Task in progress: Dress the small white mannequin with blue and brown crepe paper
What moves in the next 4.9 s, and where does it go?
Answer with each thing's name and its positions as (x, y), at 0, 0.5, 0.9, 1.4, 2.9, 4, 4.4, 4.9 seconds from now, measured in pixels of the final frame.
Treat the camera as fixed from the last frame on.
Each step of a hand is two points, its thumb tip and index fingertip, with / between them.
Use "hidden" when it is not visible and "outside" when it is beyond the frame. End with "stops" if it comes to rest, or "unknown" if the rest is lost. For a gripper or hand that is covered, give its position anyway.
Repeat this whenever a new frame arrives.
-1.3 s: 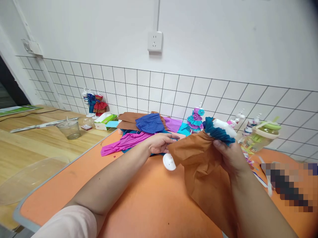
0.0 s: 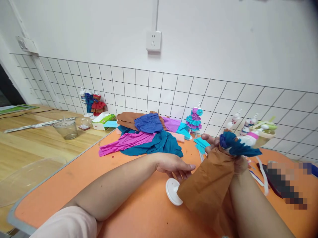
small white mannequin in blue and brown crepe paper dress: (217, 171) (216, 166) (194, 164) (191, 164) (178, 155) (180, 161) (182, 162) (185, 162)
left hand: (199, 170)/(192, 182) (191, 151)/(187, 156) (195, 146)/(191, 136) (192, 140)/(187, 138) (177, 131)/(183, 134) (186, 147)/(191, 143) (187, 135)/(194, 140) (188, 133)/(196, 135)
right hand: (237, 154)/(215, 144) (241, 152)/(217, 140) (200, 145)/(193, 136) (194, 143)/(190, 135) (202, 145)/(201, 147) (191, 145)/(188, 146) (195, 143)/(190, 143) (196, 144)/(189, 142)

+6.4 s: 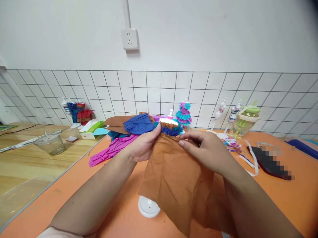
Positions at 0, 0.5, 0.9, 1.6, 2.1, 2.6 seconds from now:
left hand: (161, 123)/(179, 132) (162, 125)/(178, 126) (161, 122)/(177, 127) (165, 127)/(184, 136) (163, 123)/(173, 122) (159, 119)/(169, 124)

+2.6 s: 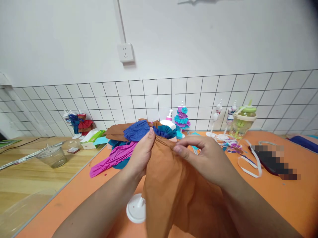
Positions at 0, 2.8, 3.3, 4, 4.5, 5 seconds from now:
small white mannequin in blue and brown crepe paper dress: (163, 165) hidden (164, 168) (166, 172) (166, 173) (165, 174)
right hand: (174, 145)/(174, 152) (183, 140)/(186, 149) (169, 147)/(176, 150) (174, 145)/(177, 146) (170, 152)/(170, 148) (169, 154)/(167, 143)

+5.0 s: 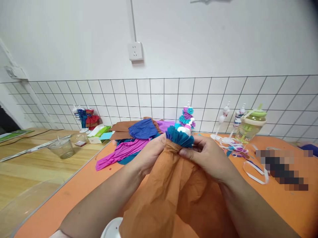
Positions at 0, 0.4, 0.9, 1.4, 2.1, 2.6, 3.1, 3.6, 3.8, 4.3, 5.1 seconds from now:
small white mannequin in blue and brown crepe paper dress: (171, 172) (182, 169) (176, 164) (173, 165) (173, 167) (179, 165) (172, 164) (173, 165) (172, 165) (174, 166) (179, 168)
left hand: (175, 136)/(184, 140) (169, 139)/(172, 136) (173, 137)/(175, 127) (168, 133)/(175, 128) (169, 133)/(184, 137) (171, 137)/(171, 132) (169, 135)/(177, 127) (169, 134)/(177, 125) (167, 132)/(172, 122) (173, 136)/(176, 124) (179, 148)/(174, 128)
right hand: (176, 152)/(174, 142) (177, 145)/(175, 140) (178, 145)/(181, 138) (184, 142)/(183, 142) (181, 143)/(183, 144) (179, 142)/(183, 139) (181, 145)/(182, 141) (181, 147)/(188, 139) (182, 144)/(187, 137) (184, 142)/(193, 134) (178, 147)/(181, 138)

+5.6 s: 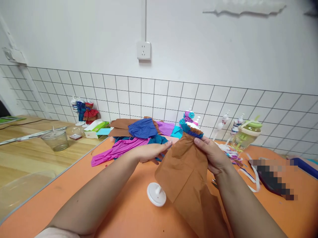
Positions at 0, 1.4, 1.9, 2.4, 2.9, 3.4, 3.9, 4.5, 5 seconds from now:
small white mannequin in blue and brown crepe paper dress: (185, 162) (203, 167) (208, 169) (205, 165) (193, 163) (182, 164) (178, 162) (180, 165) (179, 169)
left hand: (175, 147)/(177, 154) (176, 143)/(180, 148) (181, 156)/(182, 151) (175, 153)/(178, 145) (177, 139)/(180, 132) (180, 142)/(183, 135) (174, 136)/(180, 135) (176, 136)/(184, 136) (176, 137)/(183, 139)
right hand: (192, 140)/(186, 135) (219, 151)/(209, 144) unknown

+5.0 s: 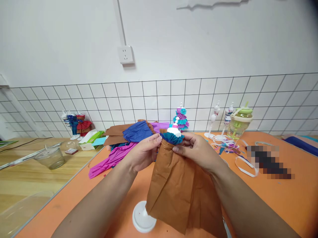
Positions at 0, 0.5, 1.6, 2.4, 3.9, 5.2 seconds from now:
small white mannequin in blue and brown crepe paper dress: (170, 169) (174, 165) (165, 162) (163, 163) (155, 164) (160, 170)
left hand: (163, 137)/(172, 138) (170, 143)/(169, 134) (161, 136)/(168, 134) (159, 135)/(168, 136) (156, 141)/(155, 142) (155, 151)/(162, 153)
right hand: (171, 150)/(169, 142) (171, 142)/(171, 142) (173, 141)/(176, 146) (172, 144)/(174, 147) (173, 157)/(175, 156) (179, 168)/(175, 152)

